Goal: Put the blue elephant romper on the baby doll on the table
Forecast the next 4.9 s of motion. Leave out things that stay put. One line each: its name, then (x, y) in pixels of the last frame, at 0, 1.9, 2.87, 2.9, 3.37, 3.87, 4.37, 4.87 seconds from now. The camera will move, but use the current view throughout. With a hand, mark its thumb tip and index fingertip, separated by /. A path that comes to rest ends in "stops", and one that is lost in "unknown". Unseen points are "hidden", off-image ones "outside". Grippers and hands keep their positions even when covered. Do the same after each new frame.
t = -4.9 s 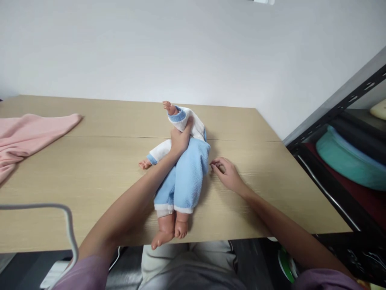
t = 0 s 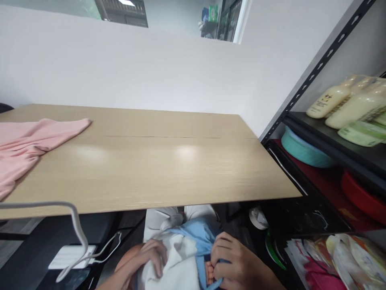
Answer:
baby doll in white clothes: (176, 266) hidden (167, 255) (167, 255) (165, 256) (163, 258) stops
blue romper: (200, 243) (204, 252) (204, 251) (204, 252) (203, 250) stops
right hand: (213, 272)/(216, 277) (169, 228)/(173, 228) (166, 214)/(169, 215) (167, 215)/(170, 216) (188, 215)/(190, 218) (215, 225)/(213, 226) (223, 240)/(223, 242) (223, 240)/(222, 243)

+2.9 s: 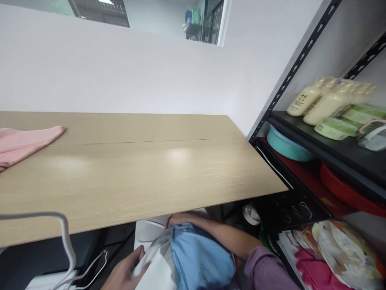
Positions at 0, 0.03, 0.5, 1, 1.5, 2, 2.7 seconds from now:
right hand: (158, 224)/(162, 224) (159, 224)/(163, 225) (182, 221)/(184, 224) (209, 229)/(208, 230) (218, 244)/(219, 245) (219, 243)/(218, 246) (215, 243)/(215, 243)

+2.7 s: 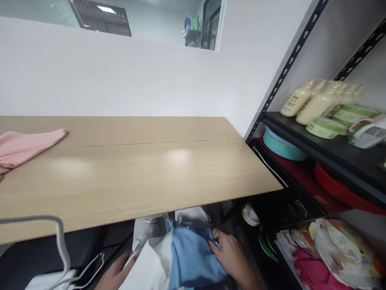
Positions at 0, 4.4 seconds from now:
blue romper: (195, 256) (201, 220)

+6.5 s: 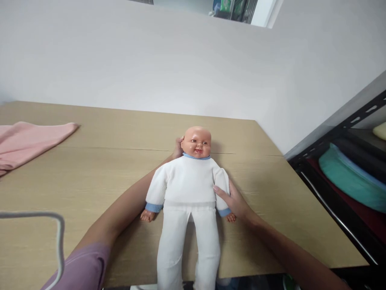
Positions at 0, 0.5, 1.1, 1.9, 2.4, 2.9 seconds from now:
baby doll in white clothes: (190, 200) (189, 182) (189, 177) stops
right hand: (214, 186)/(215, 174) (219, 186)/(223, 173) stops

